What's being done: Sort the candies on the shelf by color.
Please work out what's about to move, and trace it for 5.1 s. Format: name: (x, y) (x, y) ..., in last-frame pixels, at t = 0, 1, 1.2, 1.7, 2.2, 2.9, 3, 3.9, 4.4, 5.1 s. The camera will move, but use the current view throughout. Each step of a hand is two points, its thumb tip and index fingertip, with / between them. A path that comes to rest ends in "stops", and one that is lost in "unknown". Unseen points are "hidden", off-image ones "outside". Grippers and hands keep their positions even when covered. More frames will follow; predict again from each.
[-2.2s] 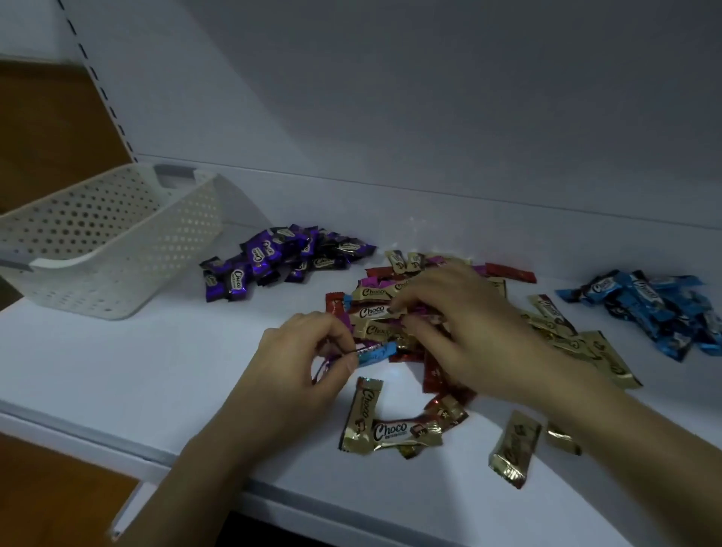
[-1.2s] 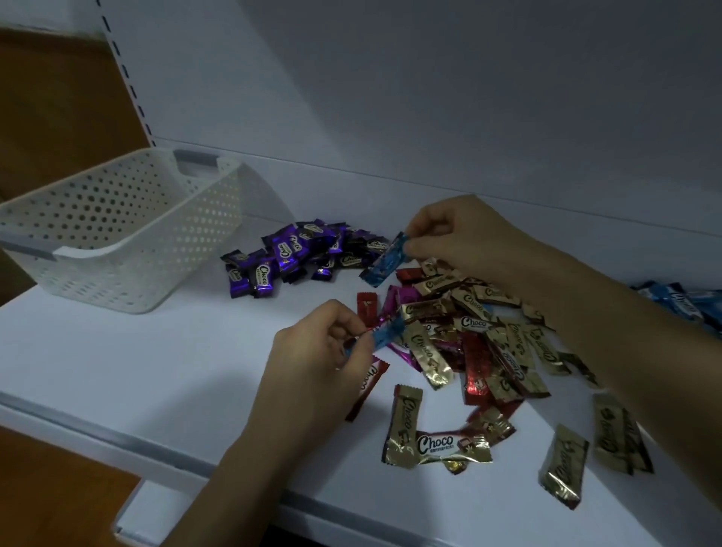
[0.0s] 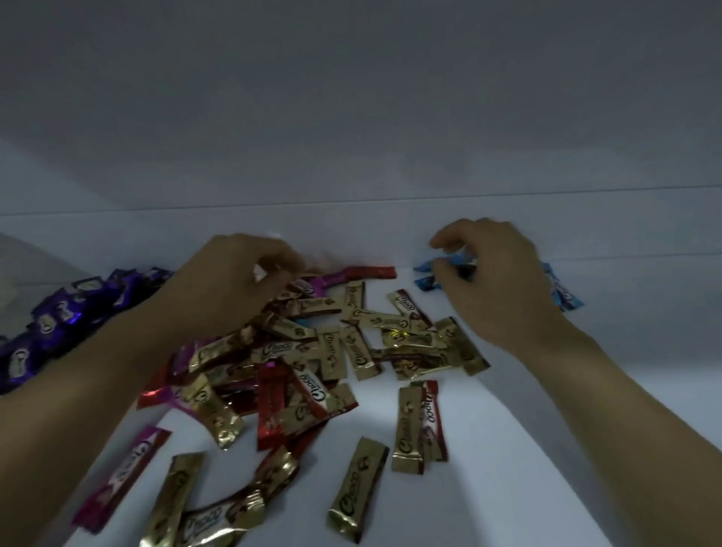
blue candy: hidden (258, 342) (260, 340) (220, 292) (233, 276) (433, 269) (431, 267) hidden hidden hidden
blue candy: hidden (270, 314) (270, 314) (274, 314) (288, 297) (479, 248) (481, 249) (481, 249) (481, 249) hidden
blue candy: hidden hidden hidden (220, 368) (220, 368) (220, 368) (220, 368) (220, 368) (228, 341) (461, 249)
left hand: (290, 272)/(308, 268) (229, 333)/(248, 314) (238, 347)/(248, 333) (205, 305)/(196, 305) (215, 292)/(206, 293) (420, 251)/(415, 244) (383, 251)/(385, 238) (195, 353)/(199, 355) (216, 349)/(210, 334) (233, 335)/(248, 315)
right hand: (439, 256)/(432, 242) (273, 344)/(272, 319) (280, 339)/(280, 329) (284, 309)/(266, 301) (309, 285)/(309, 298) (502, 222)/(511, 232) (502, 215)/(507, 225) (255, 361)/(248, 370) (241, 352)/(236, 338) (474, 236)/(473, 239)

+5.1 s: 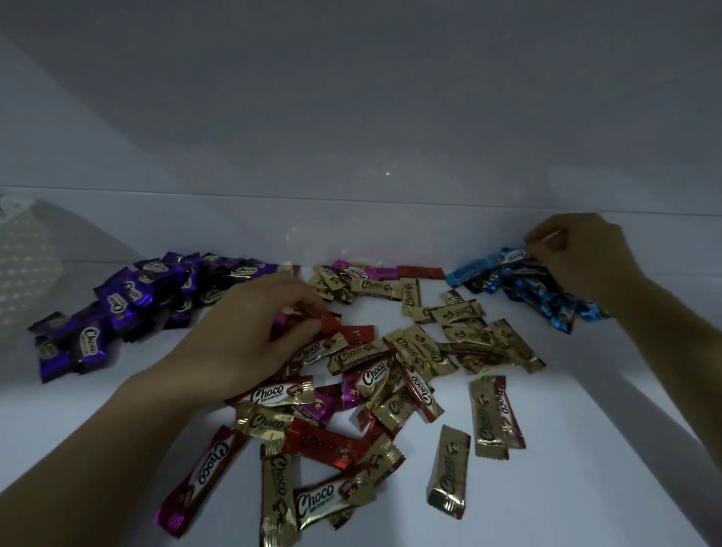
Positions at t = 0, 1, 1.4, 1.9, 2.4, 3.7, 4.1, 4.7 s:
blue candy: hidden hidden (360, 303) (405, 344) stops
gold candy: hidden hidden (325, 281) (325, 281) (342, 284) (321, 275) stops
gold candy: hidden hidden hidden (388, 328) (410, 299) (364, 277) stops
gold candy: hidden hidden hidden hidden hidden (307, 357) (332, 274) (337, 282)
gold candy: hidden hidden hidden hidden (392, 356) (390, 346) (402, 347) (396, 309)
left hand: (318, 324)/(330, 306) (327, 326)/(345, 283) (329, 351)/(348, 307) (326, 305)/(353, 300) (335, 280)/(334, 271) (294, 347)/(307, 348) (316, 273)/(321, 271) (324, 341)/(335, 326)
right hand: (529, 245)/(526, 248) (384, 295)/(365, 272) (373, 311)/(352, 286) (406, 318)/(384, 296) (415, 303)/(413, 297) (378, 352)/(364, 342) (390, 325)/(389, 322) (413, 289)/(398, 289)

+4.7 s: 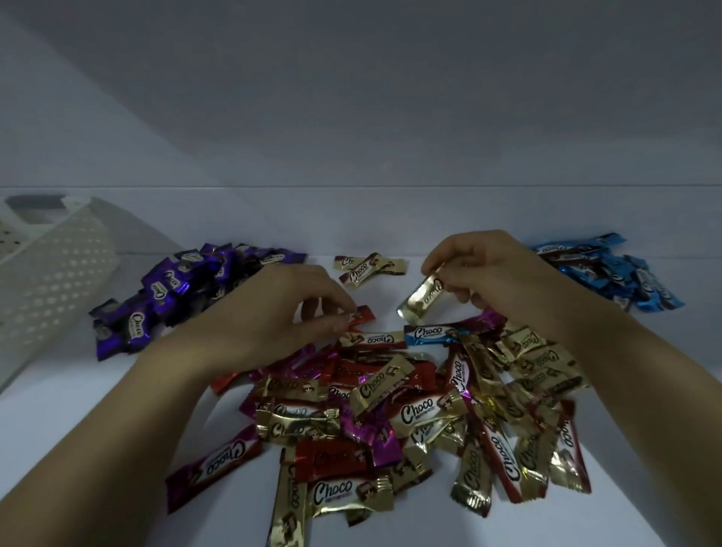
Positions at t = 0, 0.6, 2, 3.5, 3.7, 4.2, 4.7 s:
gold candy: (422, 297) (386, 264) hidden hidden hidden hidden hidden
gold candy: (381, 385) (381, 385) (373, 264) (367, 262) hidden hidden hidden
gold candy: (291, 389) (291, 389) (291, 389) (338, 282) (351, 273) (335, 278) (335, 278)
gold candy: (298, 429) (298, 429) (298, 429) (333, 349) (366, 304) (385, 249) (383, 248)
gold candy: (297, 412) (297, 412) (297, 412) (297, 412) (297, 412) (297, 412) (323, 387)
left hand: (346, 328)/(358, 314) (349, 328)/(358, 330) (298, 353)/(302, 347) (315, 285)/(319, 278) (319, 273)/(323, 263) (325, 361)/(342, 333) (324, 393)/(331, 376)
right hand: (440, 276)/(423, 276) (412, 247)/(421, 234) (397, 258)/(398, 254) (359, 333)/(358, 338) (393, 294)/(393, 300) (396, 239)/(406, 245) (397, 342)/(390, 334)

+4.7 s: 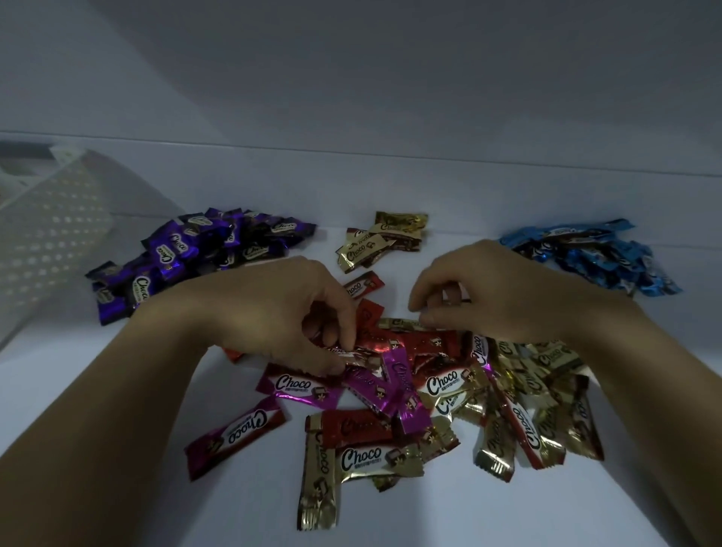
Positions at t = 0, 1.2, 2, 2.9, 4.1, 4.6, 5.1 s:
gold candy: (355, 356) (362, 247) hidden hidden hidden hidden hidden
gold candy: (397, 325) (429, 263) (404, 237) (404, 237) hidden hidden hidden
gold candy: (378, 460) (378, 460) (378, 460) (391, 387) (356, 254) stops
gold candy: (319, 473) (319, 473) (319, 473) (319, 473) (319, 473) (313, 435) (306, 394)
gold candy: (449, 381) (449, 381) (449, 381) (445, 307) (394, 227) (395, 242) (395, 242)
gold candy: (433, 442) (433, 442) (433, 442) (433, 442) (433, 442) (409, 472) (414, 456)
left hand: (348, 363)/(355, 347) (351, 268)/(359, 261) (378, 320)/(367, 320) (417, 348)/(421, 345) (356, 324)/(344, 327) unknown
right hand: (420, 316)/(411, 308) (440, 245)/(442, 255) (443, 319)/(432, 316) (464, 304)/(452, 319) (411, 217)/(415, 219) (424, 446)/(422, 431) (430, 435)/(430, 447)

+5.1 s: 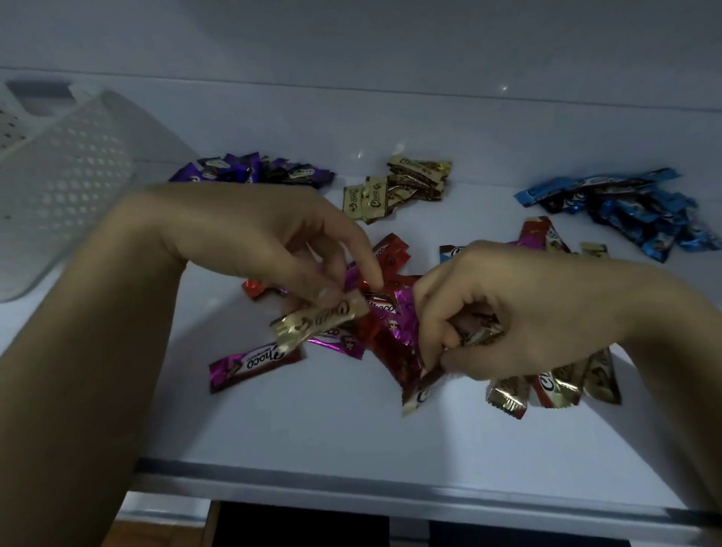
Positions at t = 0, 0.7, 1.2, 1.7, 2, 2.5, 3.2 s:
gold candy: (322, 317) (370, 192) hidden hidden hidden hidden hidden
gold candy: (426, 386) (432, 243) (408, 167) (412, 168) (412, 168) (412, 168) hidden
gold candy: (467, 337) (467, 337) (467, 337) (467, 337) (466, 334) (490, 293) (388, 179)
gold candy: hidden hidden hidden hidden (536, 284) (525, 239) (479, 195)
left hand: (342, 300)/(374, 285) (358, 191)/(349, 193) (369, 200)/(357, 191) (458, 265)/(457, 251) (492, 374)/(490, 325) (470, 273)/(500, 265) (370, 181)/(366, 166)
right hand: (443, 369)/(443, 377) (454, 227)/(441, 231) (427, 163)/(428, 153) (516, 233)/(497, 229) (545, 271)/(517, 262) (537, 243)/(518, 245) (492, 205)/(469, 194)

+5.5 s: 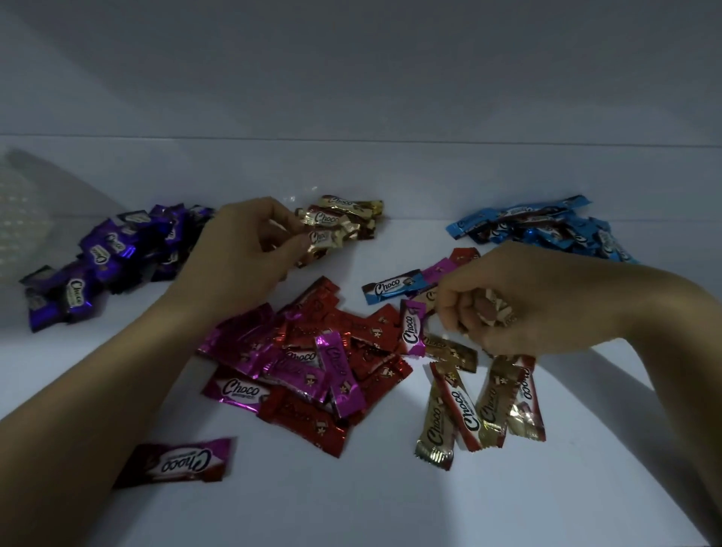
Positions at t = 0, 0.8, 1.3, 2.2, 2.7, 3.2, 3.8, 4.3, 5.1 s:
blue candy: (394, 288) (394, 288) (394, 288) (397, 296) (548, 206) hidden hidden hidden hidden
gold candy: (494, 308) (329, 201) (343, 206) hidden hidden hidden hidden hidden hidden
gold candy: hidden (436, 289) (436, 289) (436, 289) (436, 289) (452, 281) (391, 229) (288, 233) (293, 241)
gold candy: hidden hidden hidden hidden (506, 297) (516, 301) (495, 249) (340, 204) (353, 208)
left hand: (308, 241)/(303, 240) (303, 244)/(294, 247) (340, 292)/(348, 293) (386, 293)/(382, 280) (393, 282)/(395, 278) (461, 291)/(445, 284) (366, 233)/(371, 232) (285, 236)/(273, 239) (436, 318)/(443, 303)
right hand: (478, 320)/(458, 325) (361, 198)/(358, 188) (459, 239)/(444, 238) (413, 276)/(406, 273) (570, 202)/(564, 204) (502, 292)/(481, 287) (491, 262)/(484, 253) (357, 203)/(355, 196) (487, 281)/(470, 280)

